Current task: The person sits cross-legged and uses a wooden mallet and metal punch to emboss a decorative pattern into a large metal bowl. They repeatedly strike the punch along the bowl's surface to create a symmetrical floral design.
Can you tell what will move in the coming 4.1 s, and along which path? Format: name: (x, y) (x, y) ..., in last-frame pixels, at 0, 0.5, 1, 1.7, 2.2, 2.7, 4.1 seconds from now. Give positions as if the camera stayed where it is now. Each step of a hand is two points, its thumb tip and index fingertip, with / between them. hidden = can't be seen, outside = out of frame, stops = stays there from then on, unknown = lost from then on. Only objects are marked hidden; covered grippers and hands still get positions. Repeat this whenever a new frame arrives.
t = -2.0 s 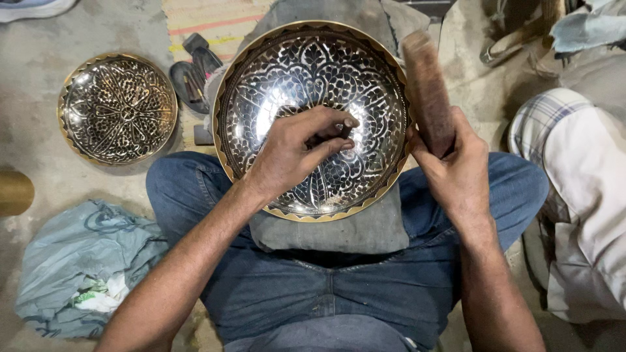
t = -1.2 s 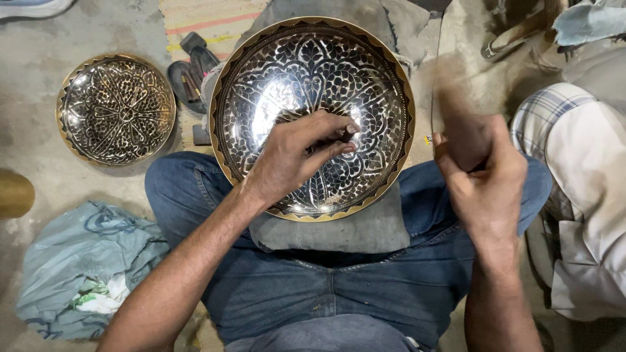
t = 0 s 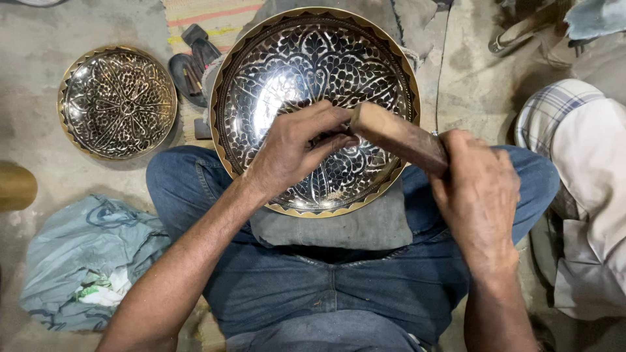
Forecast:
wooden mallet: (406, 142) (410, 137) (433, 124) (422, 134) (396, 136) (402, 137) (449, 137)
right hand: (433, 168)/(445, 147) (424, 167)/(444, 139) (420, 164)/(448, 141) (417, 170)/(436, 145) (413, 168)/(429, 148) (417, 162)/(433, 138) (424, 162)/(454, 155)

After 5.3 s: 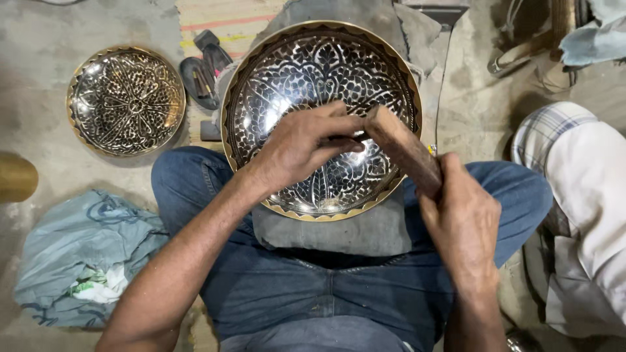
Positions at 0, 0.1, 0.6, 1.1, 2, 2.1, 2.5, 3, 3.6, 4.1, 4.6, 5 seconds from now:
wooden mallet: (406, 153) (442, 145) (428, 126) (412, 126) (426, 129) (407, 138) (449, 113) (412, 128) (432, 135) (423, 142) (402, 146) (420, 126)
small metal punch: (361, 135) (347, 120) (345, 119) (350, 125) (350, 123) (349, 124) (350, 123) (351, 122) (353, 127) (353, 127) (347, 130) (348, 123)
left hand: (355, 152)/(367, 132) (354, 135)/(365, 113) (344, 137)/(355, 112) (346, 144)/(355, 121) (346, 144)/(355, 116) (348, 142)/(357, 116) (345, 143)/(356, 118) (349, 141)/(362, 116) (345, 149)/(359, 121) (345, 146)/(360, 119) (349, 144)/(360, 115) (348, 141)/(358, 120)
right hand: (419, 183)/(436, 163) (423, 166)/(455, 159) (410, 159)/(441, 144) (428, 160)/(445, 120) (426, 163)/(451, 138) (422, 171)/(439, 151) (424, 153)/(454, 136) (423, 168)/(433, 141) (436, 161)/(459, 138) (435, 168)/(451, 143) (425, 176)/(438, 154) (430, 164)/(450, 138)

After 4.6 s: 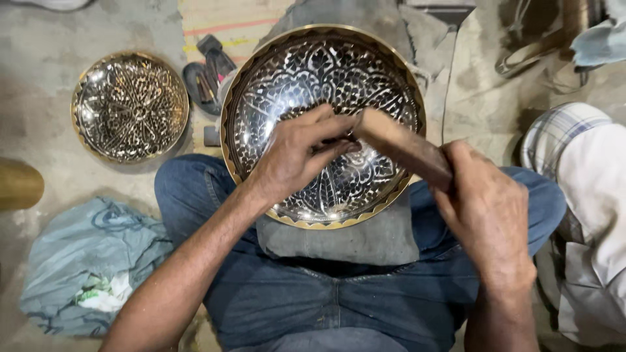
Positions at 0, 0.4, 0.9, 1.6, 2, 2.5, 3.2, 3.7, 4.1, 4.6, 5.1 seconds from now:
wooden mallet: (409, 151) (427, 130) (457, 137) (429, 138) (428, 137) (413, 158) (468, 145) (447, 160) (419, 163) (409, 161) (433, 150)
small metal punch: (352, 135) (353, 128) (356, 130) (359, 129) (358, 130) (362, 147) (365, 144) stops
left hand: (354, 149)/(365, 119) (354, 145)/(363, 124) (354, 150)/(363, 128) (352, 148)/(363, 125) (351, 150)/(364, 124) (364, 159)/(370, 143) (364, 163)/(374, 140) (365, 166)/(373, 143) (365, 164)/(370, 142) (365, 163)/(369, 146) (364, 166)/(375, 145)
right hand: (432, 181)/(446, 158) (438, 168)/(458, 142) (440, 163)/(468, 142) (431, 173)/(451, 150) (432, 174)/(455, 152) (430, 185)/(444, 158) (439, 178)/(465, 159) (450, 187)/(475, 162) (445, 196)/(460, 175) (439, 192)/(451, 166) (432, 189)/(458, 163)

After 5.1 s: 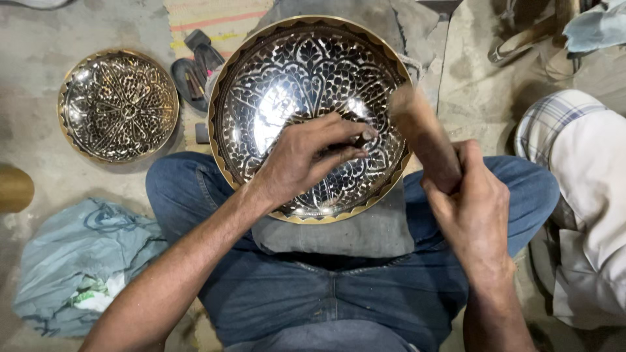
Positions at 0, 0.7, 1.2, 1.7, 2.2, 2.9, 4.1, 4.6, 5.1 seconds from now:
large engraved metal bowl: (314, 119) (314, 119) (314, 119) (314, 119) (314, 119) (314, 119) (315, 117) (333, 117) (331, 116)
wooden mallet: (427, 141) (413, 147) (404, 153) (422, 155) (432, 148) (408, 151) (432, 114) (418, 161) (386, 145)
small metal punch: (363, 140) (364, 140) (366, 140) (368, 140) (371, 140) (365, 139) (309, 158) (319, 134) (322, 142)
left hand: (359, 159)/(369, 138) (360, 158)/(372, 135) (362, 159)/(373, 138) (363, 159)/(377, 131) (364, 161)/(381, 137) (365, 159)/(383, 129) (315, 166)/(313, 140) (324, 145)/(321, 117) (331, 154)/(327, 129)
right hand: (427, 181)/(452, 154) (424, 182)/(443, 156) (424, 181)/(438, 160) (425, 183)/(446, 155) (433, 173)/(457, 149) (419, 186)/(433, 166) (408, 156)/(428, 136) (412, 193)/(442, 171) (424, 173)/(422, 125)

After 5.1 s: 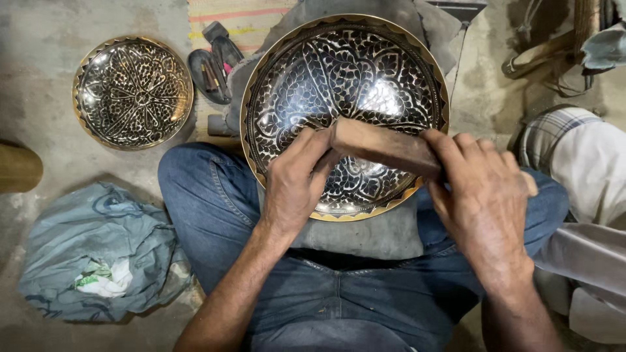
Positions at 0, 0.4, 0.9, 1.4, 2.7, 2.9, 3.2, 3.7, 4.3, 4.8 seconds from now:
wooden mallet: (396, 150) (398, 129) (400, 137) (405, 144) (401, 145) (401, 147) (404, 123) (398, 142) (400, 139) (398, 151)
right hand: (432, 179)/(434, 132) (425, 152)/(436, 120) (439, 156)/(441, 122) (435, 158)/(446, 132) (425, 158)/(445, 139) (432, 164)/(445, 139) (424, 165)/(443, 132) (432, 157)/(445, 133) (423, 169)/(443, 145) (428, 172)/(440, 146)

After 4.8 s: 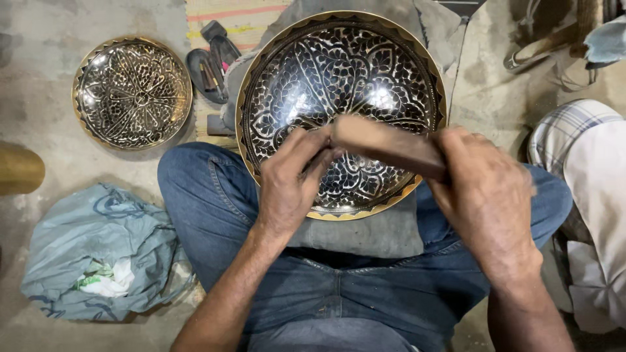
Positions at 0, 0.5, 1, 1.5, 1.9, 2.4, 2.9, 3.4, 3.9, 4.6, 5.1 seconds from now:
wooden mallet: (398, 149) (390, 147) (399, 134) (401, 140) (413, 125) (396, 145) (396, 145) (394, 146) (396, 146) (392, 147) (399, 136)
right hand: (428, 169)/(440, 143) (417, 167)/(426, 137) (428, 148)/(440, 122) (423, 161)/(441, 133) (427, 158)/(450, 133) (430, 171)/(444, 146) (432, 169)/(440, 137) (429, 164)/(437, 141) (431, 172)/(435, 138) (426, 169)/(437, 141) (421, 169)/(442, 145)

